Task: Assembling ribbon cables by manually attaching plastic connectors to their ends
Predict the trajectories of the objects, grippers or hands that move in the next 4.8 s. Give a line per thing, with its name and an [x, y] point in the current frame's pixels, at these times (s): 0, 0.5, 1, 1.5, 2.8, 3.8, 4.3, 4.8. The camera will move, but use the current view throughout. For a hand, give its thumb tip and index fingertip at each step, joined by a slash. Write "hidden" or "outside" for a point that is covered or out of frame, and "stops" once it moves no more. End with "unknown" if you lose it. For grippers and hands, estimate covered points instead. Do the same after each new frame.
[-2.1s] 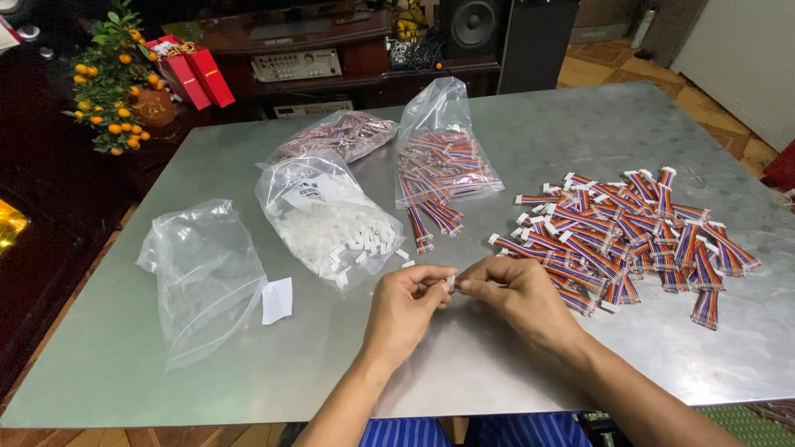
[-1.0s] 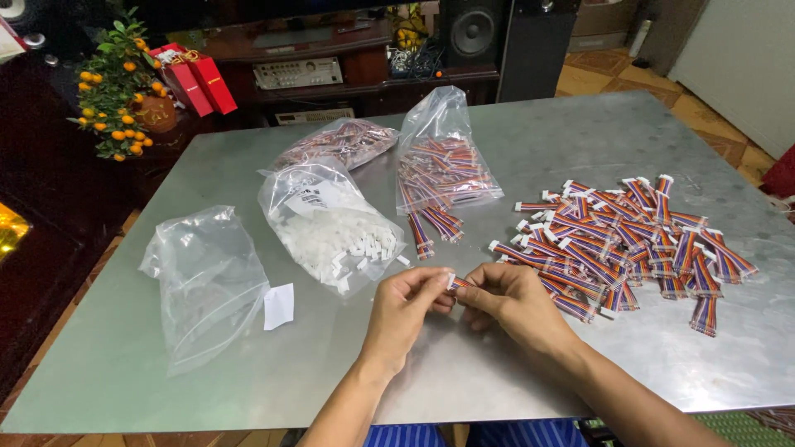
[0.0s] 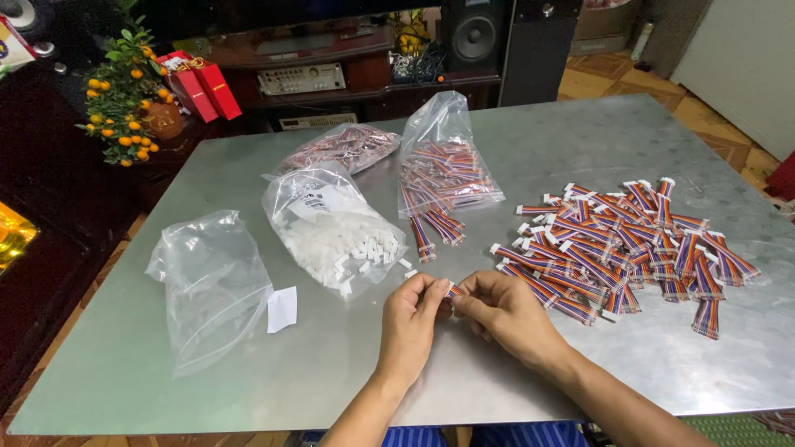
striped ribbon cable: [463, 297] [461, 297] [510, 261] hidden hidden hidden hidden hidden
striped ribbon cable: hidden hidden hidden hidden [455, 230] [468, 279] [478, 301] [476, 328]
striped ribbon cable: [421, 236] [421, 236] [421, 236] [420, 230] [452, 270] stops
small white plastic connector: [447, 289] [447, 288] [493, 250] hidden hidden hidden hidden hidden
left hand: [445, 282]/[446, 303] [443, 281]/[441, 307] [424, 271]/[436, 270] [413, 270]/[419, 268] [428, 272]/[438, 274] [466, 310]/[464, 311] [472, 309]/[474, 298] [464, 296]/[459, 305]
right hand: [452, 296]/[457, 310] [451, 302]/[455, 313] [494, 265]/[496, 276] [416, 247]/[437, 231] [466, 236]/[467, 235] [462, 296]/[465, 305] [470, 291]/[479, 304] [454, 309]/[471, 328]

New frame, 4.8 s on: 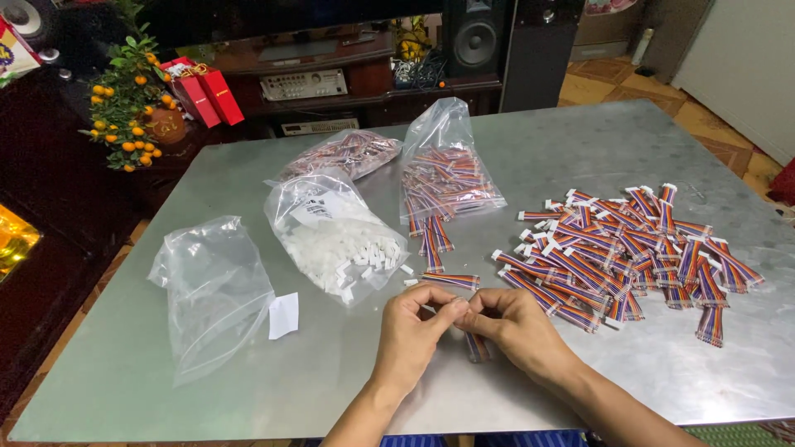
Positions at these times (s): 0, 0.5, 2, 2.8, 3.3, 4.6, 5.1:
striped ribbon cable: [476, 335] [483, 286] [485, 296] [476, 298] stops
left hand: [464, 303]/[459, 311] [430, 281]/[424, 262] [445, 286]/[451, 278] [453, 297]/[461, 282] stops
right hand: [454, 316]/[471, 334] [483, 281]/[479, 291] [472, 296]/[466, 304] [476, 302]/[482, 313] [467, 300]/[478, 315] [464, 303]/[473, 314] [463, 295]/[470, 306]

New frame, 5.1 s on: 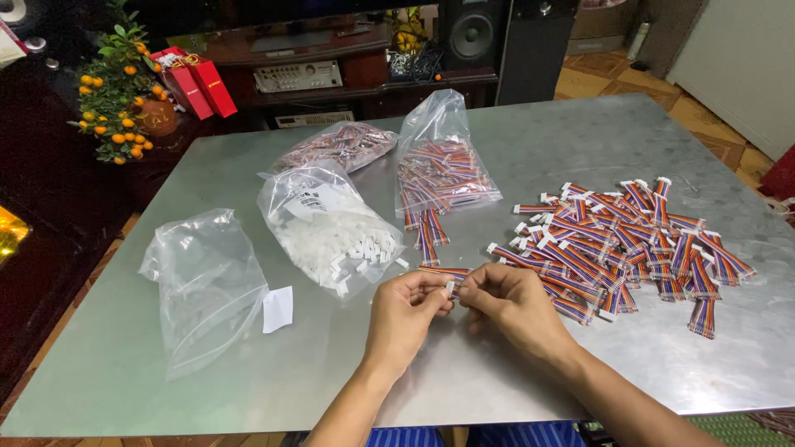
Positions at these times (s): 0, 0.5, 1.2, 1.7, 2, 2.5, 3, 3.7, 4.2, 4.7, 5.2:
striped ribbon cable: [466, 292] [467, 288] [461, 297] [463, 293] [459, 296] [461, 297] [476, 308] hidden hidden hidden hidden
striped ribbon cable: [445, 272] [445, 272] [445, 272] [445, 272] [445, 272] [445, 272] [445, 272] [448, 273] [462, 268] [473, 272] [482, 289]
left hand: [448, 289]/[454, 281] [441, 276]/[454, 277] [448, 285]/[447, 307] [443, 281]/[446, 304] [441, 280]/[445, 300] [441, 279]/[444, 301] [435, 282]/[456, 285] [404, 270]/[416, 264] [410, 268]/[419, 263] [462, 301]/[467, 309] [473, 311]/[476, 321]
right hand: [459, 289]/[466, 300] [457, 289]/[469, 299] [457, 290]/[458, 303] [451, 293]/[459, 309] [445, 298]/[457, 309] [448, 297]/[457, 313] [454, 291]/[463, 305] [457, 282]/[455, 265] [475, 287]/[474, 293] [465, 285]/[466, 293] [470, 280]/[483, 293]

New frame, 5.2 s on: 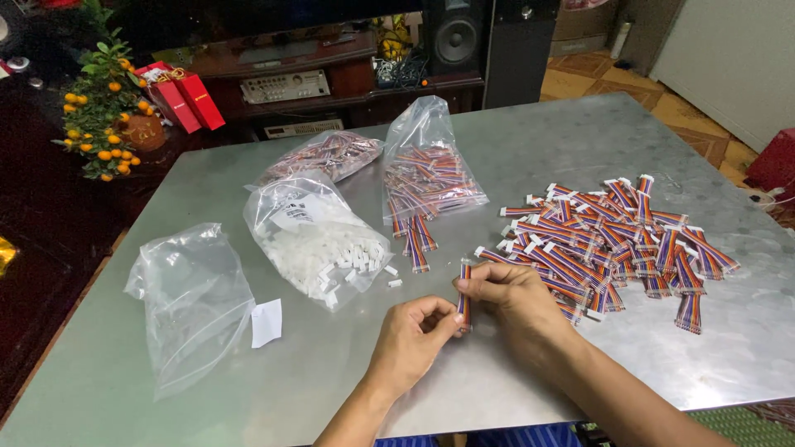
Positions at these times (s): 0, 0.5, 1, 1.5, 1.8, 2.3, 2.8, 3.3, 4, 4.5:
striped ribbon cable: [463, 296] [450, 318] [448, 325] [461, 331] [449, 302] [456, 287] [460, 285] [460, 293] [459, 296] [458, 299]
small white plastic connector: [395, 283] [395, 283] [395, 283] [395, 283] [395, 283] [394, 284] [420, 286] [430, 284] [439, 290] [441, 294]
left hand: [461, 317]/[463, 327] [441, 292]/[441, 301] [440, 294]/[438, 303] [447, 294]/[446, 305] [437, 287]/[435, 294] [394, 293]/[396, 280] [428, 289]/[425, 282] [423, 281]/[433, 270] [432, 286]/[442, 277] [434, 299]/[441, 280]
right hand: [456, 285]/[469, 297] [435, 300]/[455, 324] [436, 307]/[452, 322] [440, 307]/[462, 319] [442, 295]/[444, 313] [450, 284]/[457, 299] [452, 283]/[456, 297] [447, 290]/[443, 303] [455, 298]/[455, 308] [451, 300]/[455, 307]

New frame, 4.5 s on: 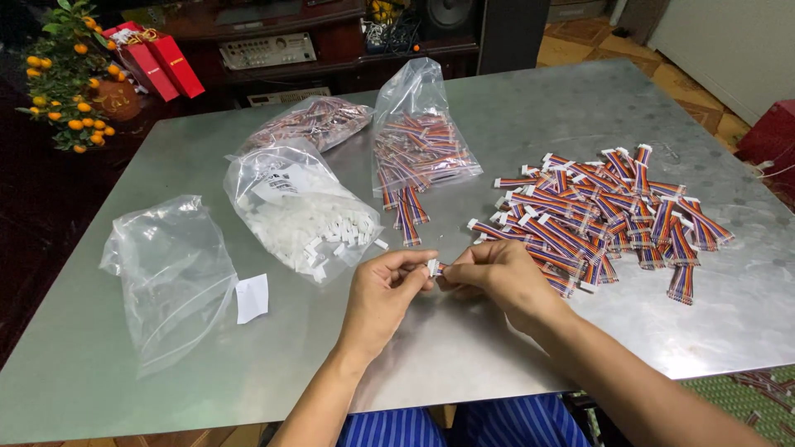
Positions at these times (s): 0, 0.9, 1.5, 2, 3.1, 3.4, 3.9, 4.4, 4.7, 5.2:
striped ribbon cable: [451, 272] [446, 272] [448, 270] [440, 275] [432, 273] [448, 270] hidden hidden hidden hidden
striped ribbon cable: [406, 221] [406, 221] [406, 221] [406, 221] [406, 221] [406, 221] [407, 220] [414, 234] [438, 241] [440, 247]
small white plastic connector: [434, 267] [429, 269] [428, 264] [426, 268] [418, 262] [431, 260] hidden hidden hidden hidden
left hand: [426, 272]/[433, 253] [425, 272]/[433, 257] [427, 265]/[431, 248] [425, 259]/[434, 275] [414, 255]/[415, 280] [428, 258]/[427, 281] [396, 251]/[396, 247] [426, 257]/[422, 261] [436, 275]/[441, 275] [436, 279]/[439, 287]
right hand: [443, 273]/[447, 280] [440, 268]/[440, 279] [437, 281]/[441, 288] [434, 266]/[436, 281] [424, 274]/[429, 289] [438, 266]/[446, 286] [410, 224]/[429, 230] [420, 241]/[433, 250] [433, 266]/[431, 268] [434, 262]/[440, 272]

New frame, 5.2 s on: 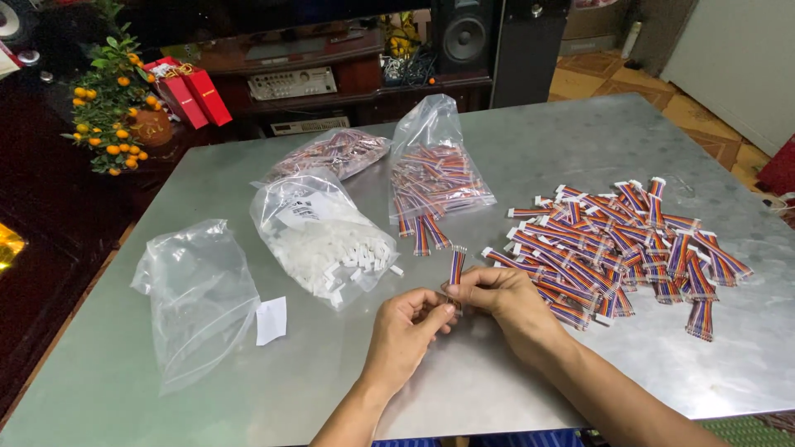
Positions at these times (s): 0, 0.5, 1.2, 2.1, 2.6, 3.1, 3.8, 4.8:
striped ribbon cable: [455, 276] [463, 294] [462, 333] [460, 287] [466, 279] [458, 291] [456, 292] [452, 291]
small white plastic connector: [396, 269] [396, 269] [396, 269] [414, 276] [424, 279] [436, 282] stops
left hand: [450, 307]/[453, 315] [459, 310]/[464, 309] [449, 297]/[445, 303] [387, 296]/[397, 299] [428, 285]/[426, 278] [430, 282]/[436, 271] stops
right hand: [448, 291]/[454, 300] [456, 286]/[466, 297] [437, 312]/[465, 322] [452, 284]/[459, 298] [458, 278]/[461, 290] [452, 290]/[450, 298] stops

